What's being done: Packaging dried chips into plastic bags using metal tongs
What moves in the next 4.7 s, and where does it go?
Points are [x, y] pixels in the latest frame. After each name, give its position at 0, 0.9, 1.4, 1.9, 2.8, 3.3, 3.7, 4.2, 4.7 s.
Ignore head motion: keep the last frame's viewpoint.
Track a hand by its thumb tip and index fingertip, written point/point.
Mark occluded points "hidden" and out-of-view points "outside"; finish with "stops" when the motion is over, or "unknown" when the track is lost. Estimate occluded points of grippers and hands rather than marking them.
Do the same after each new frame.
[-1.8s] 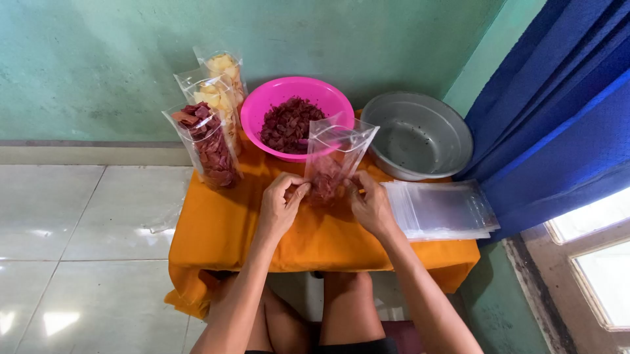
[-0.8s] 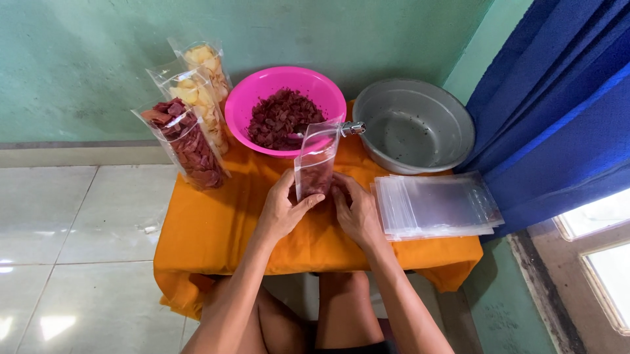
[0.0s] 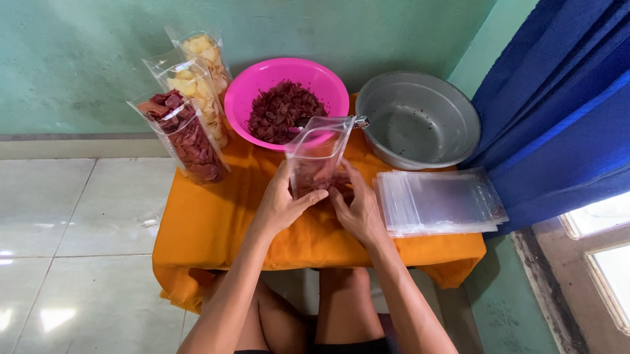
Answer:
clear plastic pouch of purple chips: [317, 159] [295, 156] [293, 146] [315, 167] [315, 148] [317, 147] [317, 150] [319, 155] [313, 151]
left hand: [331, 193]/[313, 157] [317, 189]/[299, 179] [320, 200]/[278, 156] [302, 187]/[300, 167] [292, 174]/[293, 169] [289, 173]/[293, 169] [285, 180]/[292, 171] [283, 185]/[290, 176] [292, 182]/[288, 161]
right hand: [333, 188]/[338, 158] [323, 191]/[328, 166] [314, 195]/[310, 171] [323, 190]/[309, 184] [336, 173]/[333, 171] stops

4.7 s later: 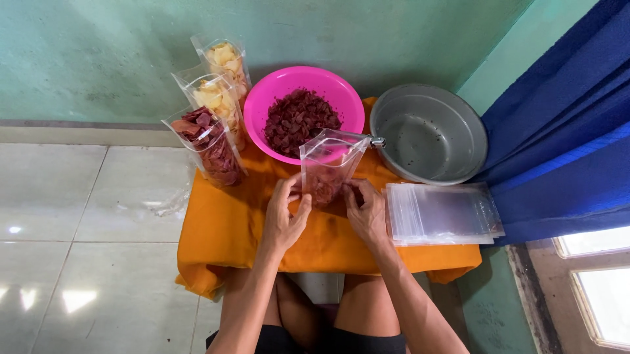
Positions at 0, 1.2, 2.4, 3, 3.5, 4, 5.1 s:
clear plastic pouch of purple chips: [329, 165] [273, 155] [273, 154] [278, 156] [281, 159] [272, 160] [278, 159]
metal tongs: [354, 141] [356, 74] [342, 82] [356, 75] [325, 83] [350, 84] [348, 53]
left hand: [309, 196]/[305, 174] [291, 175]/[258, 155] [257, 172]/[246, 149] [269, 176]/[254, 149] [273, 181]/[255, 149] [258, 173]/[251, 147] [267, 176]/[250, 147]
right hand: [347, 186]/[345, 185] [359, 67]/[370, 65] [349, 69]/[355, 76] [376, 54]/[379, 65] [328, 57]/[340, 61] [359, 71]/[368, 77] [371, 29]/[373, 39]

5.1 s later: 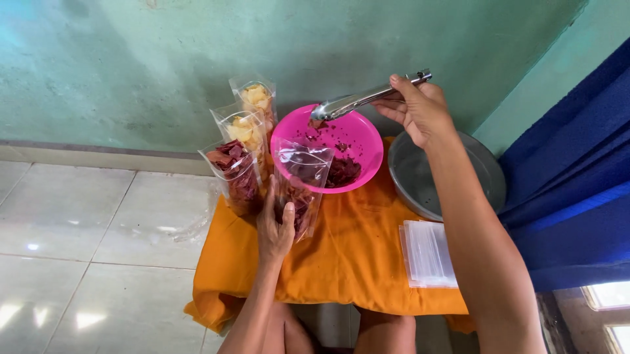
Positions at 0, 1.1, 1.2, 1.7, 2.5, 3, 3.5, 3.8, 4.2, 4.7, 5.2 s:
clear plastic pouch of purple chips: [299, 190] [289, 189] [289, 189] [295, 187] [302, 188] [302, 198] [320, 206] [337, 204] [339, 204] [338, 203] [335, 201]
metal tongs: [368, 96] [343, 120] [333, 127] [358, 111] [364, 115] [345, 158] [338, 156] stops
left hand: [288, 205]/[273, 177] [276, 204]/[270, 185] [275, 204]/[270, 184] [285, 204]/[277, 183] [288, 208]/[277, 181] [313, 230]/[286, 192] [318, 242]/[302, 210] [313, 222]/[312, 214] [314, 224]/[315, 215] [334, 239]/[317, 215] [337, 241]/[320, 218]
right hand: [391, 77]/[392, 85] [346, 105]/[353, 106] [338, 111]/[344, 113] [375, 92]/[376, 99] [370, 106]/[380, 104] [366, 162]/[368, 154] [338, 226]/[336, 226] [352, 223]/[349, 223] [355, 225]/[353, 223] [354, 224]/[353, 224] [351, 231]/[351, 229]

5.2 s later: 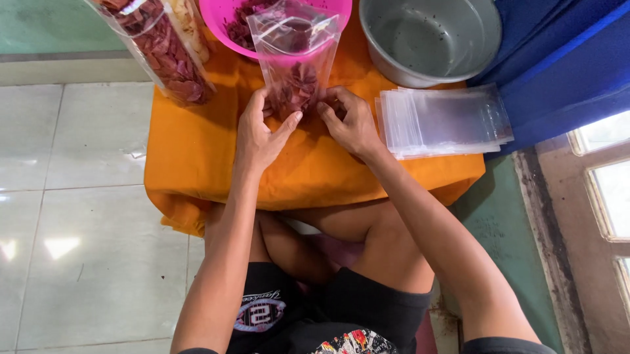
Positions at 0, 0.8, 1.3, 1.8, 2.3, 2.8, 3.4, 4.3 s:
clear plastic pouch of purple chips: [294, 63] [294, 68] [292, 64] [293, 60] [295, 65] [296, 63] [229, 56] [233, 60]
metal tongs: [300, 20] [300, 20] [300, 20] [300, 20] [300, 20] [300, 20] [301, 15] [313, 17]
left hand: [302, 112]/[279, 88] [303, 113]/[282, 94] [306, 112]/[281, 96] [305, 112]/[274, 85] [303, 115]/[278, 94] [306, 105]/[282, 77] [245, 93]/[215, 62] [245, 95]/[212, 62]
right hand: [320, 103]/[319, 102] [323, 103]/[326, 105] [321, 100]/[322, 103] [320, 99]/[320, 100] [323, 97]/[322, 100] [319, 100]/[321, 100] [311, 10]/outside outside

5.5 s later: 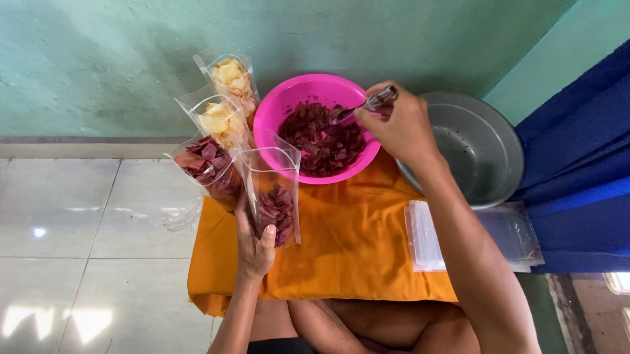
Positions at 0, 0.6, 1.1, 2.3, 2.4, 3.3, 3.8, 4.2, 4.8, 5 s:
clear plastic pouch of purple chips: [272, 191] [273, 196] [287, 186] [273, 194] [272, 194] [292, 194] [281, 193] [275, 197] stops
metal tongs: [362, 106] [342, 86] [371, 76] [326, 95] [323, 101] [351, 93] [335, 107] [350, 88] [320, 107] [322, 106]
left hand: [271, 224]/[252, 186] [266, 225]/[249, 187] [282, 219]/[257, 183] [263, 224]/[250, 193] [264, 224]/[250, 192] [281, 225]/[265, 190] [268, 226]/[253, 192] stops
right hand: [358, 115]/[368, 98] [338, 79]/[350, 74] [387, 61]/[393, 60] [329, 81]/[339, 80] [323, 89]/[332, 88] [354, 75]/[360, 68] [335, 104]/[346, 91] [346, 87]/[360, 76] [321, 99]/[328, 96] [323, 98]/[331, 93]

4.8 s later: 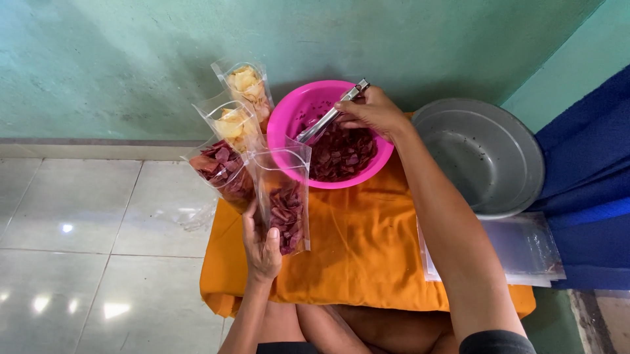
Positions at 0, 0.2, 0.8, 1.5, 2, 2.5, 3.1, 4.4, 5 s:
clear plastic pouch of purple chips: [283, 198] [286, 197] [302, 196] [283, 199] [284, 201] [288, 198] [304, 198] [289, 198] [288, 197]
metal tongs: [333, 112] [335, 111] [382, 87] [336, 108] [335, 104] [336, 118] [378, 77] [343, 95] [334, 124]
left hand: [274, 229]/[262, 196] [276, 227]/[264, 196] [291, 225]/[272, 191] [271, 231]/[259, 199] [274, 231]/[263, 200] [276, 229]/[264, 199] [289, 227]/[277, 196] [274, 230]/[263, 197] [274, 227]/[262, 197]
right hand: [334, 105]/[341, 102] [335, 103]/[344, 98] [396, 66]/[398, 63] [336, 107]/[341, 91] [338, 95]/[342, 85] [334, 112]/[337, 106] [394, 56]/[395, 52] [345, 86]/[354, 74] [331, 118]/[333, 111]

